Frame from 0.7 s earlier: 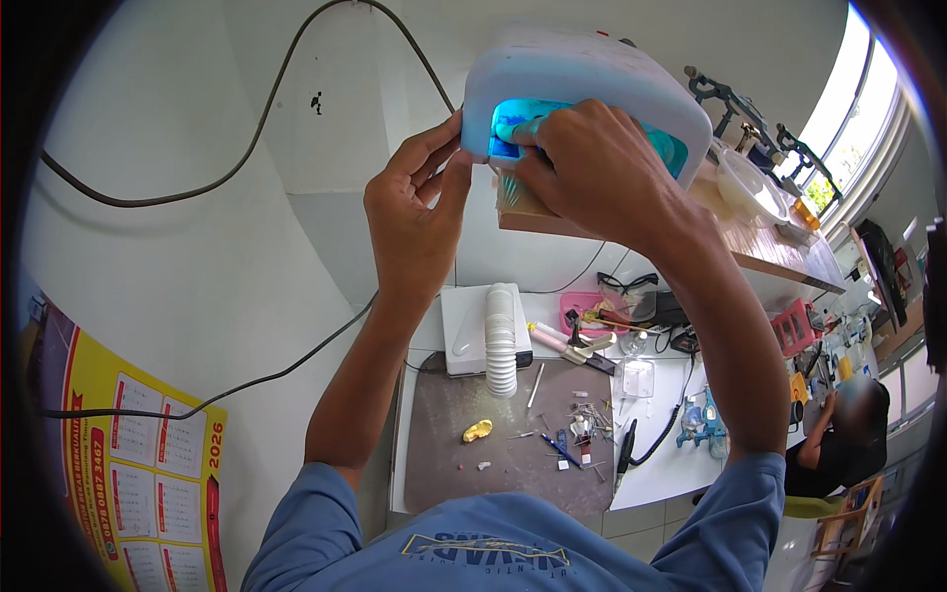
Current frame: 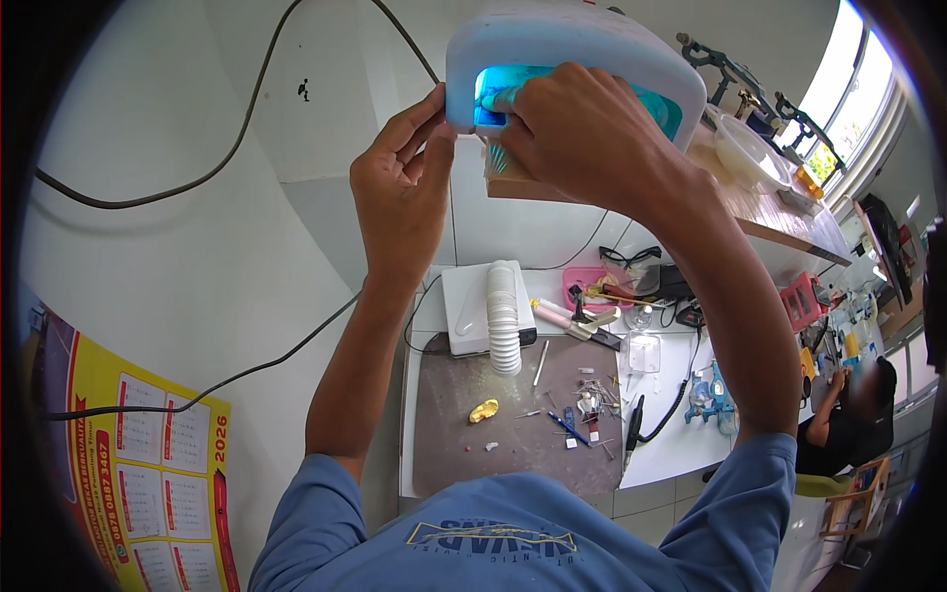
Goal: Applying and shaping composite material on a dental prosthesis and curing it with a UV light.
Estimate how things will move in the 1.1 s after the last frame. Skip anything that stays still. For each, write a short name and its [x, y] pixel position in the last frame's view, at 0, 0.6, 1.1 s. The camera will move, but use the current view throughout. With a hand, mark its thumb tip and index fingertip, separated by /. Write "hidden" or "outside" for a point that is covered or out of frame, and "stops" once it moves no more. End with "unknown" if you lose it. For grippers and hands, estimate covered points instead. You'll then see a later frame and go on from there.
left hand: [456, 124]/[445, 94] [361, 413]/[351, 390] outside
right hand: [517, 124]/[541, 132] [679, 324]/[679, 307] [579, 398]/[564, 389]

